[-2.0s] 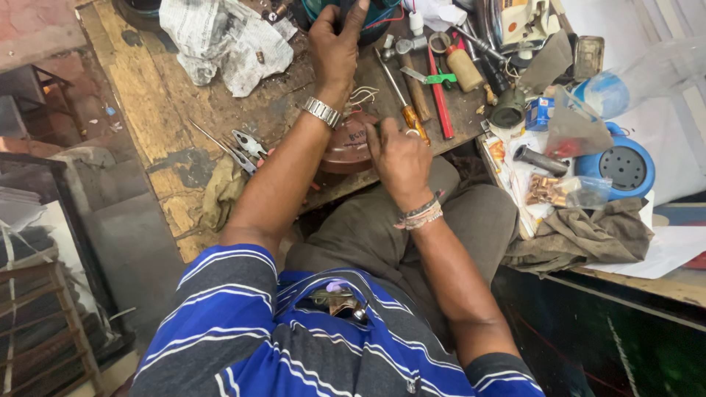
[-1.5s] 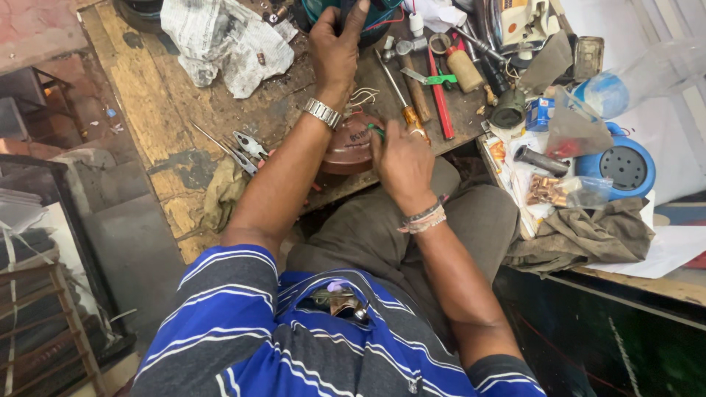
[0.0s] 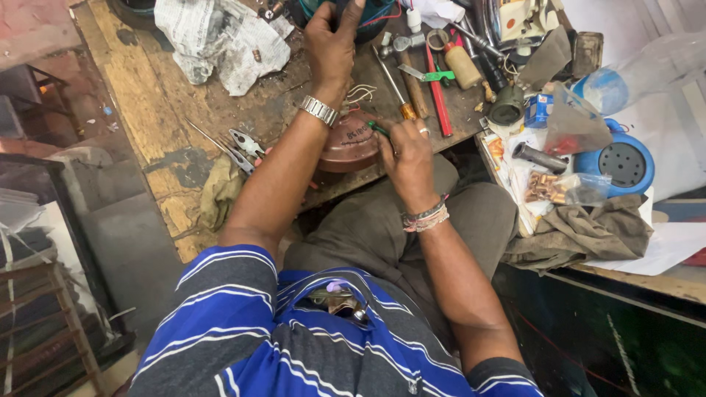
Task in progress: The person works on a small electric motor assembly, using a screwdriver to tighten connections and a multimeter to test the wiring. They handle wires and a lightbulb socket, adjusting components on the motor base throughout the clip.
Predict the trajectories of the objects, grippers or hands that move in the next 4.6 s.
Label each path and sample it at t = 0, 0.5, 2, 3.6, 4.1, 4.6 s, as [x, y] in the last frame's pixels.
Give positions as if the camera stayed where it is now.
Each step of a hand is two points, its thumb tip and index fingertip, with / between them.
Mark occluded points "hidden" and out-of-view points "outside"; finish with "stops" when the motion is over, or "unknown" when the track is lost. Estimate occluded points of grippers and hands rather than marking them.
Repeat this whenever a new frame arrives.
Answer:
left hand: outside/[351, 27] [356, 1]/[355, 18] [353, 2]/[353, 11] [356, 3]/[354, 12] [351, 2]/[349, 14] [350, 1]/[350, 21]
right hand: [378, 137]/[378, 124] [376, 136]/[378, 123] [366, 129]/[379, 131] [378, 132]/[382, 119] unknown

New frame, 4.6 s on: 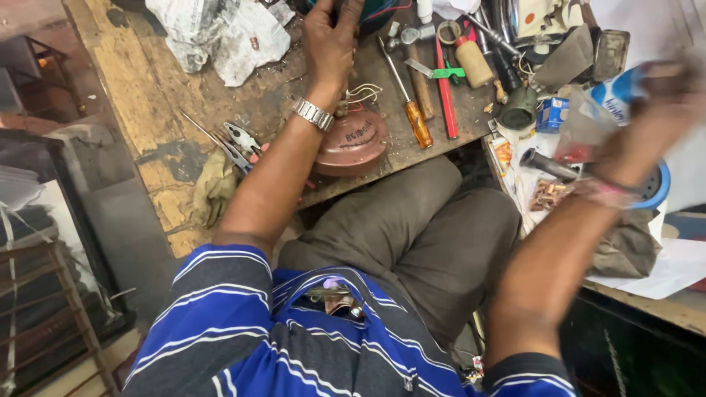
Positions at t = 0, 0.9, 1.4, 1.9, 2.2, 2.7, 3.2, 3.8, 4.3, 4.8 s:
reddish-brown fan motor with black rod and wires: [351, 142] [351, 143] [349, 147] [347, 143] [347, 144] [343, 146] stops
small green-handled screwdriver: hidden [413, 112] [408, 118] [399, 117] [393, 117] [376, 113] [373, 111] [362, 108] [358, 107] [364, 105]
left hand: outside/[355, 15] outside/[358, 24] [356, 9]/[357, 36] outside/[357, 26] outside/[356, 26] outside/[357, 24] outside/[356, 23] outside/[356, 25] outside/[362, 21] outside/[360, 19]

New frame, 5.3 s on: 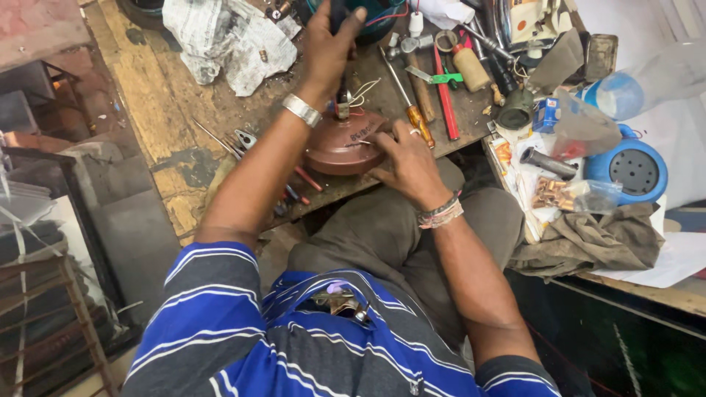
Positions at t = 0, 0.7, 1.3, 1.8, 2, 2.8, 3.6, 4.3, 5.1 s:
reddish-brown fan motor with black rod and wires: [346, 141] [364, 132] [360, 115] [353, 117] stops
small green-handled screwdriver: [370, 143] [419, 128] [409, 116] [389, 117] [387, 117] [384, 115] [379, 109] [381, 114] [384, 118]
left hand: [360, 15]/[354, 18] [373, 67]/[379, 66] [376, 72]/[368, 82] [373, 69]/[365, 80] [373, 67]/[366, 80] [375, 68]/[368, 81] [377, 69]/[366, 83] [377, 72]/[367, 86] [372, 76]/[369, 77]
right hand: [376, 174]/[377, 137] [413, 143]/[401, 110] [412, 130]/[411, 107] [383, 121]/[385, 110] [381, 121]/[383, 109] [382, 123]/[383, 108] [381, 116]/[389, 114] [381, 119]/[389, 112] [380, 125]/[385, 115]

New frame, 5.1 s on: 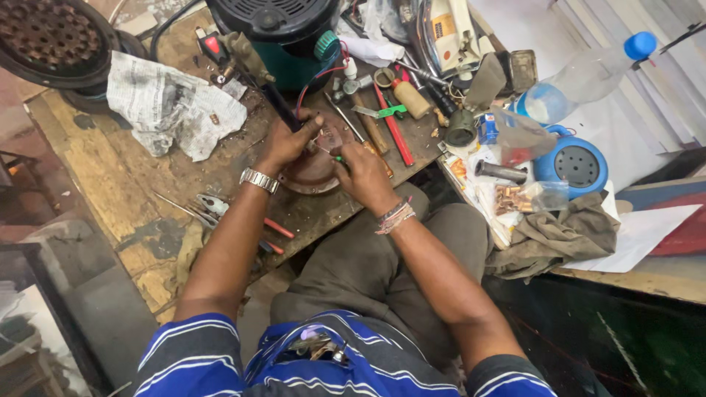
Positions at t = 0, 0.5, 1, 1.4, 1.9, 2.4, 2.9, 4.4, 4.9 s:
reddish-brown fan motor with black rod and wires: [310, 162] [309, 163] [310, 169] [309, 167] [310, 170] [302, 177] [308, 170] [314, 159] [303, 173]
small green-handled screwdriver: [338, 158] [333, 162] [338, 169] [338, 171] [336, 169] [346, 151] [364, 144] [553, 17] [359, 152]
left hand: [320, 120]/[319, 121] [322, 123]/[320, 130] [324, 127]/[318, 133] [324, 126]/[319, 127] [324, 132]/[313, 119] [286, 98]/[288, 105] [282, 93]/[282, 106] [290, 94]/[291, 103] [291, 96]/[291, 103]
right hand: [335, 165]/[338, 154] [331, 169]/[334, 149] [327, 168]/[333, 158] [328, 169]/[326, 160] [332, 170]/[339, 167] [323, 152]/[327, 154] [339, 147]/[341, 143] [564, 5]/[554, 8] [336, 156]/[333, 148]

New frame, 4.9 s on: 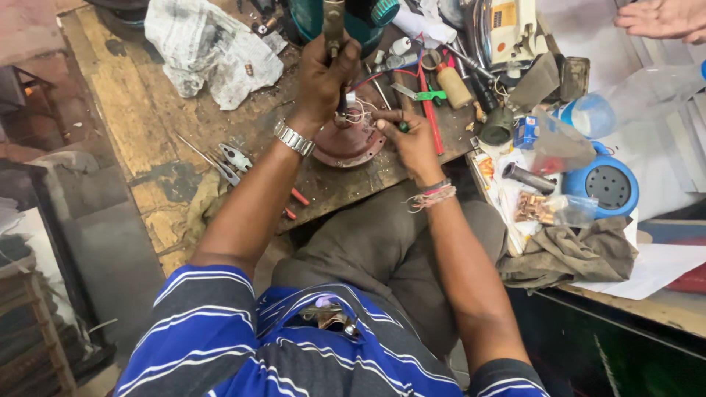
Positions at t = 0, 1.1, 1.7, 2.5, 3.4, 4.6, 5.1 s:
reddish-brown fan motor with black rod and wires: [347, 133] [340, 129] [341, 131] [337, 132] [331, 134] [338, 124] [336, 123]
small green-handled screwdriver: [403, 125] [382, 117] [378, 115] [369, 115] [365, 113] [369, 123] [356, 113]
left hand: [354, 46]/[350, 55] [350, 54]/[347, 49] [353, 53]/[349, 49] [357, 58]/[347, 51] [362, 106]/[353, 96] [356, 64]/[347, 83] [357, 64]/[346, 84]
right hand: [378, 124]/[376, 115] [365, 112]/[371, 104] [359, 112]/[365, 108] [350, 112]/[367, 104] [351, 114]/[368, 95] [361, 127]/[365, 114] [364, 126]/[362, 110]

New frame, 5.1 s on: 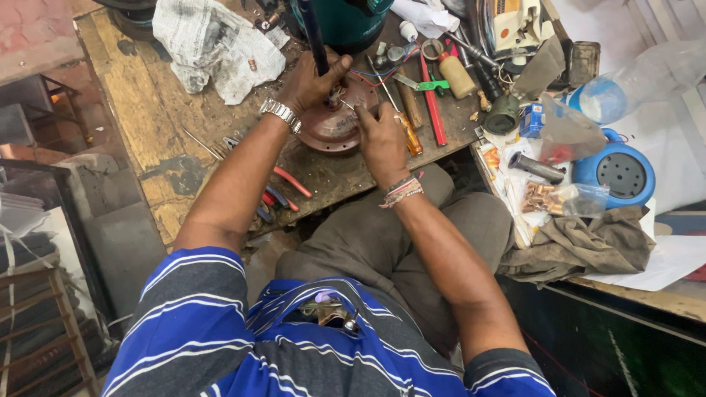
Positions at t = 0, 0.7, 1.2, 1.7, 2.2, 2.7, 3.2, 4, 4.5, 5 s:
reddish-brown fan motor with black rod and wires: [333, 119] [335, 121] [336, 120] [337, 123] [336, 121] [334, 123] [342, 119] [346, 132] [359, 129] [364, 128]
small green-handled screwdriver: [353, 109] [364, 115] [359, 110] [356, 115] [357, 117] [357, 116] [391, 114] [385, 113] [445, 117] [429, 127]
left hand: [352, 59]/[342, 80] [353, 65]/[343, 82] [355, 64]/[346, 83] [355, 66]/[345, 83] [355, 68]/[346, 87] [355, 73]/[346, 89] [348, 56]/[341, 76] [360, 40]/[343, 74] [388, 76]/[364, 98] [389, 87]/[370, 99]
right hand: [361, 121]/[358, 106] [360, 118]/[374, 110] [363, 113]/[372, 111] [359, 119]/[368, 112] [355, 119]/[358, 114] [358, 116]/[356, 117] [376, 119]/[378, 116] [363, 113]/[364, 113] [444, 126]/[446, 105] [427, 114]/[430, 103]

